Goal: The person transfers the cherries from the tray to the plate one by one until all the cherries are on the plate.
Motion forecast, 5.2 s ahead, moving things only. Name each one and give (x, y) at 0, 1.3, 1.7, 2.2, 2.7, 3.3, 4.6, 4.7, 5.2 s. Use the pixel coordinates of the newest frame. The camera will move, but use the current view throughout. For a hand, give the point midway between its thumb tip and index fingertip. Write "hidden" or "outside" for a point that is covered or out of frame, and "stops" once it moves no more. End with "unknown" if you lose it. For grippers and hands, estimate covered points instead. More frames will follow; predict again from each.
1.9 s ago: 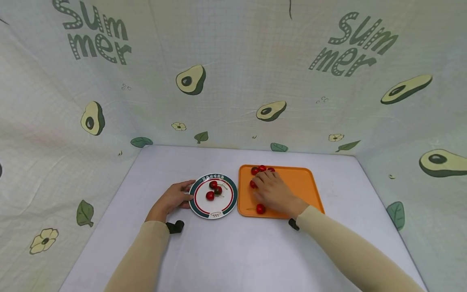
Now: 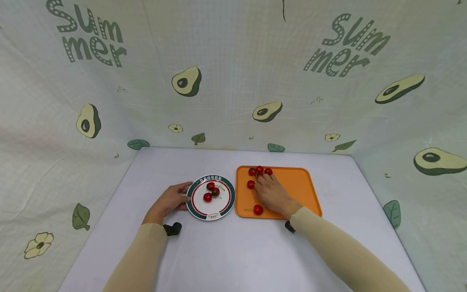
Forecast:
red cherry: (251, 185) (252, 185) (247, 184) (235, 186) (227, 189) (222, 190) stops
right hand: (259, 193) (261, 187) (256, 186) (244, 188) (235, 190) (231, 193) stops

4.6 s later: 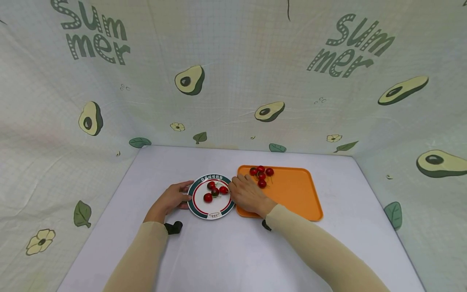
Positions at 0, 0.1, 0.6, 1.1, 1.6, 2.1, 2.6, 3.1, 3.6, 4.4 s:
right hand: (233, 192) (233, 193) (236, 193) (241, 192) (259, 189) (266, 195) (250, 207) (261, 195) (262, 199) (268, 203)

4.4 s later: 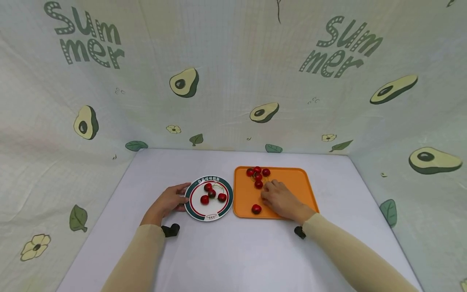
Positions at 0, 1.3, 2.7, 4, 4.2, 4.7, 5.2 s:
red cherry: (256, 209) (255, 191) (220, 180) (219, 185) stops
right hand: (264, 204) (267, 193) (229, 182) (227, 187) (229, 187) (243, 185) (260, 184)

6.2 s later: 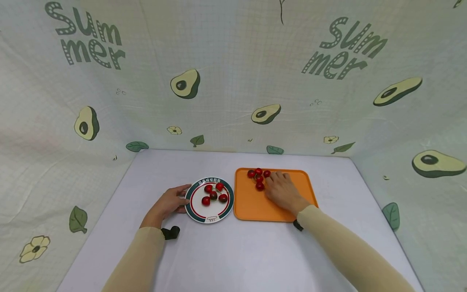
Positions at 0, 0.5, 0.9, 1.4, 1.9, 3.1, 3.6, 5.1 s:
red cherry: (260, 178) (261, 179) (267, 184) (272, 185) (272, 185) (263, 184) (241, 189) (213, 207)
right hand: (270, 188) (272, 189) (283, 192) (287, 193) (288, 193) (278, 184) (255, 187) (226, 203)

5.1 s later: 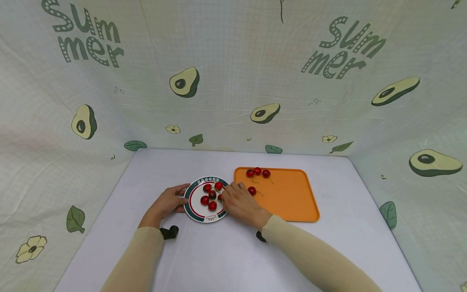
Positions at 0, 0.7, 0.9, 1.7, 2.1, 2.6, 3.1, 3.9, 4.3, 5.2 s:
right hand: (226, 202) (238, 198) (245, 194) (265, 190) (262, 192) (261, 192) (261, 194) (266, 194) (268, 193) (261, 192)

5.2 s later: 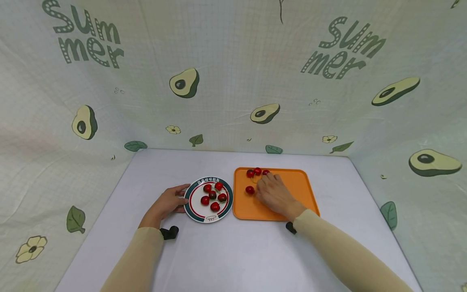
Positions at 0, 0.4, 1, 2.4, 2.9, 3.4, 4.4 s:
dark red cherry: (250, 190) (241, 190) (225, 195) (206, 211) stops
right hand: (261, 193) (251, 193) (233, 197) (215, 209) (219, 203) (244, 193) (279, 183)

